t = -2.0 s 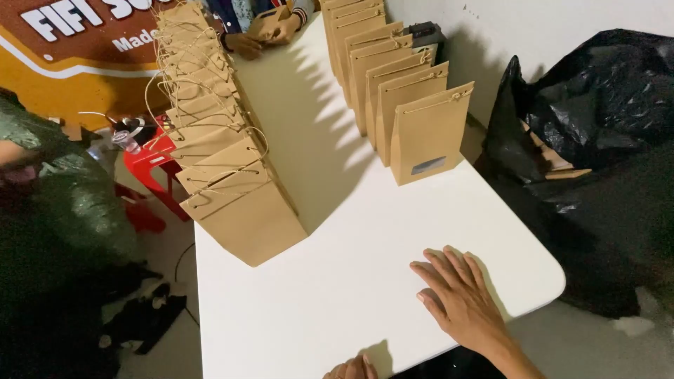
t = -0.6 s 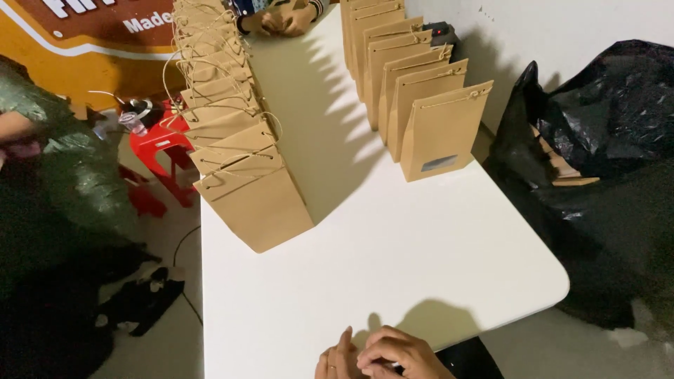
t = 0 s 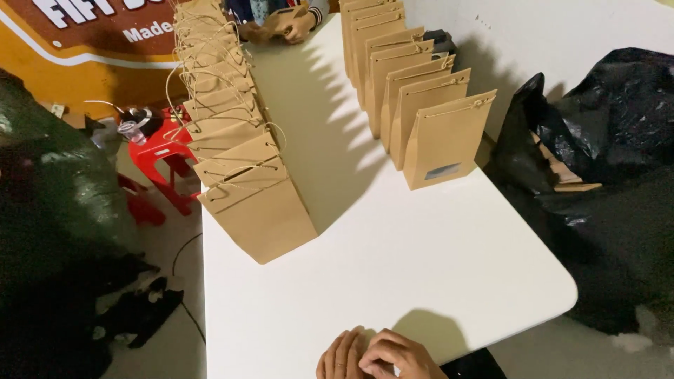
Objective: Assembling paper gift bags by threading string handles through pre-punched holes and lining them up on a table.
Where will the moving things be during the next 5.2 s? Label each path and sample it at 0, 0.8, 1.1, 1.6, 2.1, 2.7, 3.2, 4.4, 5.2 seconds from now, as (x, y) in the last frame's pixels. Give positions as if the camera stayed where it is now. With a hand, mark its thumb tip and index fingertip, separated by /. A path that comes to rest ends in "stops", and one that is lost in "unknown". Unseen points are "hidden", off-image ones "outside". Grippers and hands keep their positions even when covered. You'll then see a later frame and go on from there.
brown paper gift bag with window and string handles: (262, 216) (262, 216) (262, 216) (262, 216) (262, 216) (264, 211) (360, 363) outside outside
brown paper gift bag with window and string handles: (239, 160) (239, 160) (239, 160) (239, 160) (239, 160) (239, 160) (332, 261) (279, 267) (281, 275)
left hand: (363, 345)/(364, 338) (377, 344)/(364, 333) (376, 345)/(363, 333) (376, 346)/(363, 332) (273, 295)/(258, 279) (219, 201)/(218, 209) (320, 326)/(327, 325) outside (382, 368)/(390, 362)
right hand: (370, 366)/(366, 370) (397, 364)/(395, 366) (488, 289)/(483, 288) (484, 301)/(481, 298) (458, 302)/(455, 301) (459, 304)/(457, 303) (468, 307)/(457, 302) (334, 297)/(305, 288) (448, 341)/(441, 338)

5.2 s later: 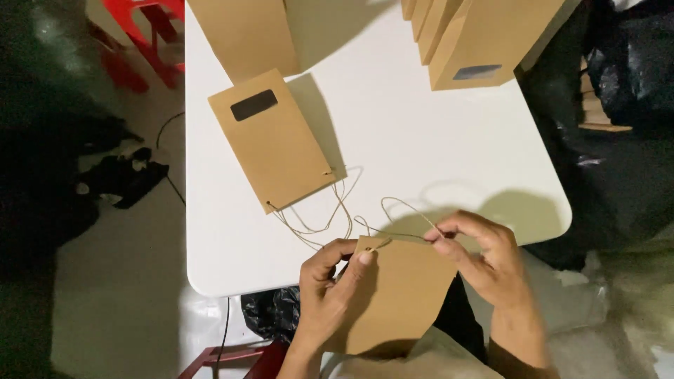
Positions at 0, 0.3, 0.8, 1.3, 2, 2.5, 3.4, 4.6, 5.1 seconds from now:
brown paper gift bag with window and string handles: (395, 295) (385, 290) (380, 290) (377, 279) (376, 264) (371, 250) (374, 253) (413, 258) (382, 329)
left hand: (368, 253)/(375, 250) (357, 242)/(365, 237) (343, 244)/(353, 241) (342, 240)/(349, 239) (340, 240)/(348, 239) (337, 236)/(343, 235) (338, 236)/(345, 237) (421, 181)/(421, 198) (522, 332)/(538, 321)
right hand: (441, 240)/(431, 238) (506, 267)/(492, 256) (465, 264)/(453, 254) (429, 256)/(430, 248) (446, 245)/(441, 248) (440, 237)/(439, 224) (446, 239)/(442, 242) unknown

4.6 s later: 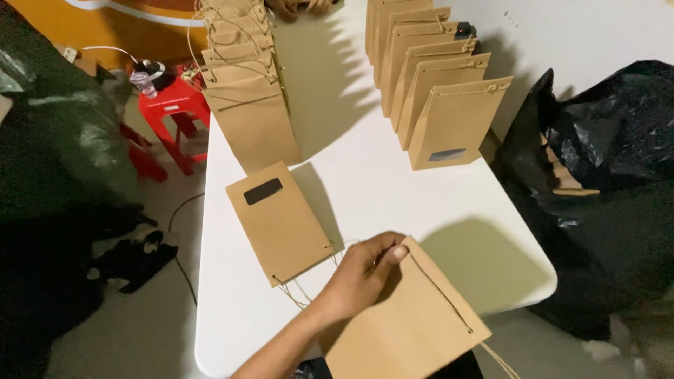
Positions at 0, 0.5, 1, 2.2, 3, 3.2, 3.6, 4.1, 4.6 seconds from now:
brown paper gift bag with window and string handles: (405, 321) outside outside (393, 355) (397, 347) (396, 346) (397, 340) stops
left hand: (399, 248)/(401, 263) outside/(517, 374) outside (349, 298)/(357, 287) (357, 293)/(363, 294) stops

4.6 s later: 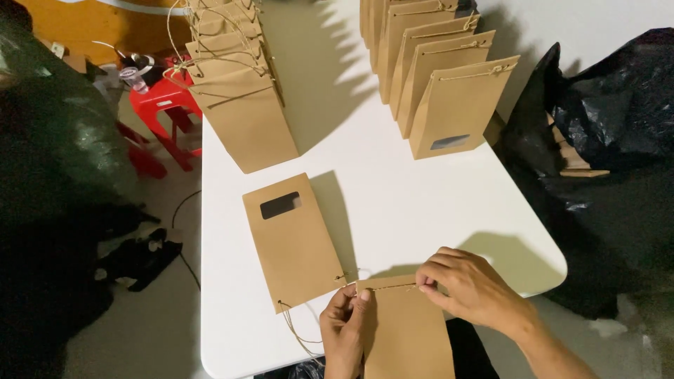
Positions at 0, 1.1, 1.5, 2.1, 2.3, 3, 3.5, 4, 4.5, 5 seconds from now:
brown paper gift bag with window and string handles: (405, 332) (406, 323) (402, 324) (403, 334) (495, 261) (468, 131) stops
brown paper gift bag with window and string handles: (294, 241) (294, 241) (294, 241) (294, 241) (294, 241) (294, 241) (294, 241) (296, 237) (299, 238) (288, 275)
left hand: (365, 292)/(369, 289) (364, 292)/(367, 291) (361, 293)/(366, 292) (347, 327)/(346, 303) (325, 338)/(315, 306) (273, 333)/(267, 309) (280, 305)/(281, 285) (288, 309)/(286, 291) (295, 307)/(291, 293) (231, 328)/(251, 318)
right hand: (423, 285)/(430, 289) (422, 288)/(423, 277) (428, 284)/(428, 284) (449, 362)/(443, 303) (518, 290)/(532, 238) (491, 143)/(495, 112) (487, 221)/(493, 196) (483, 244)/(479, 228) stops

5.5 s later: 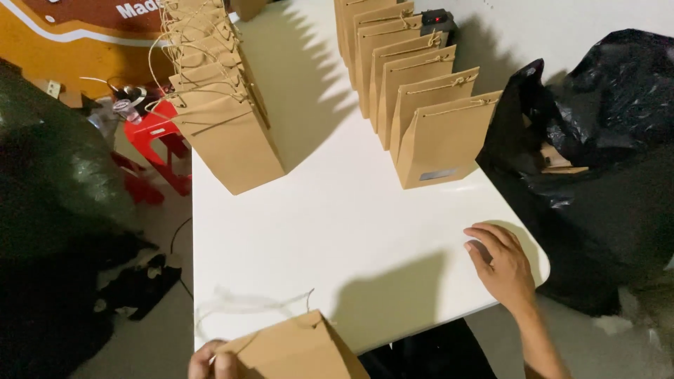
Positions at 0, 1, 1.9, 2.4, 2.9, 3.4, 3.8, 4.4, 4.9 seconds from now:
brown paper gift bag with window and string handles: (295, 353) (347, 325) (342, 317) stops
left hand: (233, 349)/(253, 345) (313, 309)/(319, 309) (300, 308)/(307, 307) stops
right hand: (468, 247)/(466, 233) (472, 246)/(468, 232) (478, 252)/(472, 249) (464, 264)/(458, 260) (415, 288)/(412, 288) (414, 300)/(412, 306) (415, 302)/(424, 309) (409, 303)/(416, 306) (399, 295)/(409, 299)

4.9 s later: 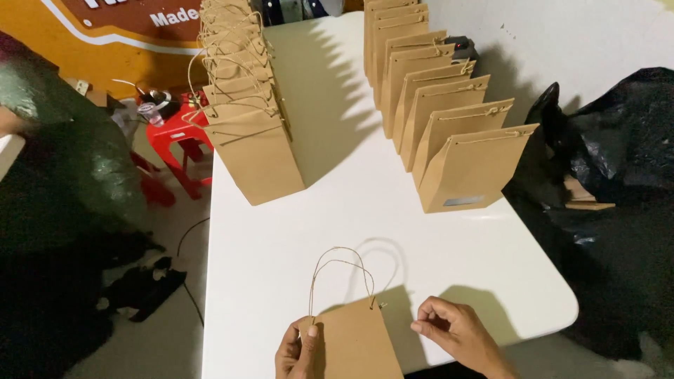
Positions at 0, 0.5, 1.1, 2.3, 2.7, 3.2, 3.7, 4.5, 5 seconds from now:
brown paper gift bag with window and string handles: (355, 343) (354, 345) (354, 343) (352, 350) (368, 354) (370, 361) (372, 363) outside outside
left hand: (313, 328)/(319, 332) (312, 329)/(319, 331) (313, 328)/(318, 331) (309, 331)/(316, 332) (328, 330)/(338, 327) (331, 329)/(341, 326) (334, 330)/(342, 326) (330, 341)/(334, 353) (323, 341)/(331, 335)
right hand: (413, 324)/(424, 329) (411, 330)/(421, 335) (408, 338)/(420, 344) (408, 337)/(413, 335) (414, 340)/(411, 322) (409, 339)/(404, 318) (409, 326)/(406, 320) (478, 329)/(477, 316) (583, 312)/(585, 316)

